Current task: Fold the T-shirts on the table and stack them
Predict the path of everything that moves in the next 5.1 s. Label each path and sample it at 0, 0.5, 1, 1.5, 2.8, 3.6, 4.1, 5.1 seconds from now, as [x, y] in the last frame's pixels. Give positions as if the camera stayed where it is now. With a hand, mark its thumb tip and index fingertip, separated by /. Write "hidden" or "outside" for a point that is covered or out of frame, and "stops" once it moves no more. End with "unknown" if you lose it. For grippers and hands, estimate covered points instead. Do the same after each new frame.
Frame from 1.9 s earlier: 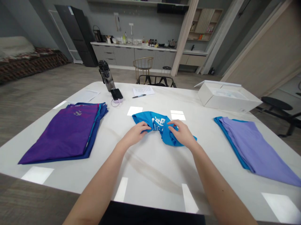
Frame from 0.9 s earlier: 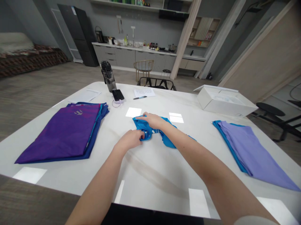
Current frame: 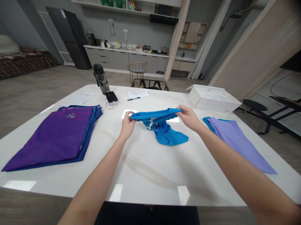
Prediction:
blue marathon T-shirt: [160, 125] [160, 117] [185, 107] [167, 121] [160, 136] [159, 133] [158, 136] [158, 126]
left hand: [137, 117]/[135, 116] [130, 87]/[130, 90] outside [152, 65]/[145, 70] [134, 108]/[131, 110] [129, 105]/[126, 102] [140, 103]/[137, 103] [144, 114]/[145, 112]
right hand: [174, 111]/[174, 114] [181, 104]/[181, 107] [299, 29]/[269, 44] [205, 73]/[204, 78] [182, 112]/[185, 113] [190, 113]/[190, 113] [179, 108]/[181, 108] [178, 116]/[178, 115]

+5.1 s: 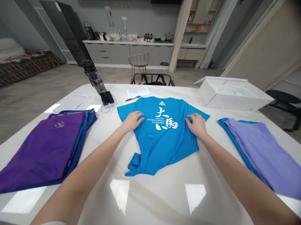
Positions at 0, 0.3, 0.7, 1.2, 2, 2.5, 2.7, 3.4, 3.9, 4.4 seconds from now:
blue marathon T-shirt: [161, 133] [161, 134] [162, 138] [163, 141] [161, 157] [164, 152] [162, 154] [162, 154] [164, 161] [165, 161]
left hand: [144, 119]/[145, 115] [158, 155]/[159, 145] [143, 173]/[145, 162] [147, 170]/[147, 155] [113, 185]/[114, 174] [135, 197]/[135, 199] [133, 198]/[133, 199] [131, 201]/[135, 194] [131, 207]/[135, 199] [129, 215]/[130, 208]
right hand: [186, 119]/[186, 118] [174, 144]/[174, 145] [175, 168]/[172, 164] [163, 171]/[164, 159] [193, 197]/[190, 191] [170, 199]/[170, 196] [162, 215]/[167, 197] [212, 192]/[203, 183] [240, 205]/[226, 188] [218, 223]/[212, 214]

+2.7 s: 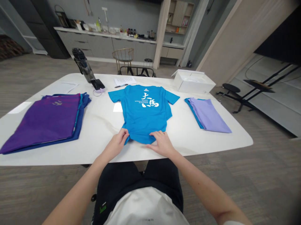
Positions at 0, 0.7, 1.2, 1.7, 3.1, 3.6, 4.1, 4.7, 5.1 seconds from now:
blue marathon T-shirt: [146, 111] [146, 109] [147, 110] [148, 116] [149, 120] [149, 121] stops
left hand: [129, 134]/[129, 136] [128, 131]/[130, 131] [129, 134]/[131, 135] [127, 144]/[128, 145] [130, 139]/[127, 137] [122, 126]/[120, 122] [127, 94]/[123, 94] [123, 94]/[119, 92] [123, 93]/[118, 91]
right hand: [147, 143]/[150, 137] [173, 126]/[169, 124] [183, 124]/[179, 121] [177, 142]/[175, 141] [175, 133]/[177, 133] [180, 123]/[182, 122] [166, 96]/[168, 95] [168, 93]/[173, 93] [168, 93]/[172, 93]

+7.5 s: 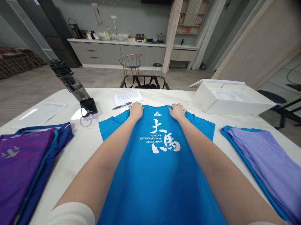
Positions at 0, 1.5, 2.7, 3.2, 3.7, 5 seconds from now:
blue marathon T-shirt: [158, 161] [156, 161] [153, 169] [143, 169] [137, 187] hidden
left hand: [143, 107]/[142, 106] [150, 110]/[148, 104] [150, 126]/[150, 119] [146, 113]/[149, 109] [120, 105]/[126, 108] unknown
right hand: [170, 107]/[172, 107] [166, 109]/[167, 104] [163, 118]/[161, 117] unknown

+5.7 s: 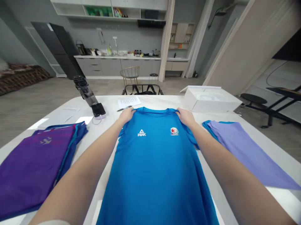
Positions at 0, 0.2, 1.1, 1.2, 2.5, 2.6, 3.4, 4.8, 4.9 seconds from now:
blue marathon T-shirt: [158, 159] [157, 155] [154, 158] [154, 158] [154, 151] [154, 153] [154, 165] [154, 172] [155, 171]
left hand: [135, 110]/[135, 112] [137, 110]/[136, 111] [121, 115]/[119, 115] [118, 115]/[116, 116] [143, 112]/[143, 109] [146, 116]/[145, 112] outside/[145, 206] outside outside
right hand: [176, 112]/[176, 112] [171, 112]/[171, 112] [179, 118]/[182, 118] [180, 118]/[182, 117] [163, 111]/[165, 108] [161, 114]/[163, 111] [176, 204]/[173, 195] outside outside

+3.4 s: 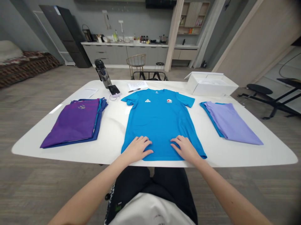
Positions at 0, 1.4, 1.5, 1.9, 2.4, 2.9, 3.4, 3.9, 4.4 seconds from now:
blue marathon T-shirt: [159, 122] [159, 125] [159, 124] [158, 124] [154, 128] [154, 123] [153, 124] [158, 128] [158, 128]
left hand: [153, 150]/[152, 144] [130, 159]/[134, 159] [134, 159]/[132, 160] [143, 124]/[144, 123] [130, 103]/[126, 101] [127, 103]/[122, 101] [134, 97]/[135, 94] [137, 98]/[131, 95] [136, 98]/[128, 95]
right hand: [172, 144]/[171, 142] [197, 158]/[196, 159] [197, 157]/[200, 161] [172, 129]/[173, 132] [145, 101]/[144, 102] [123, 101]/[126, 100] [147, 90]/[146, 91] [178, 96]/[182, 96] [177, 96]/[184, 96]

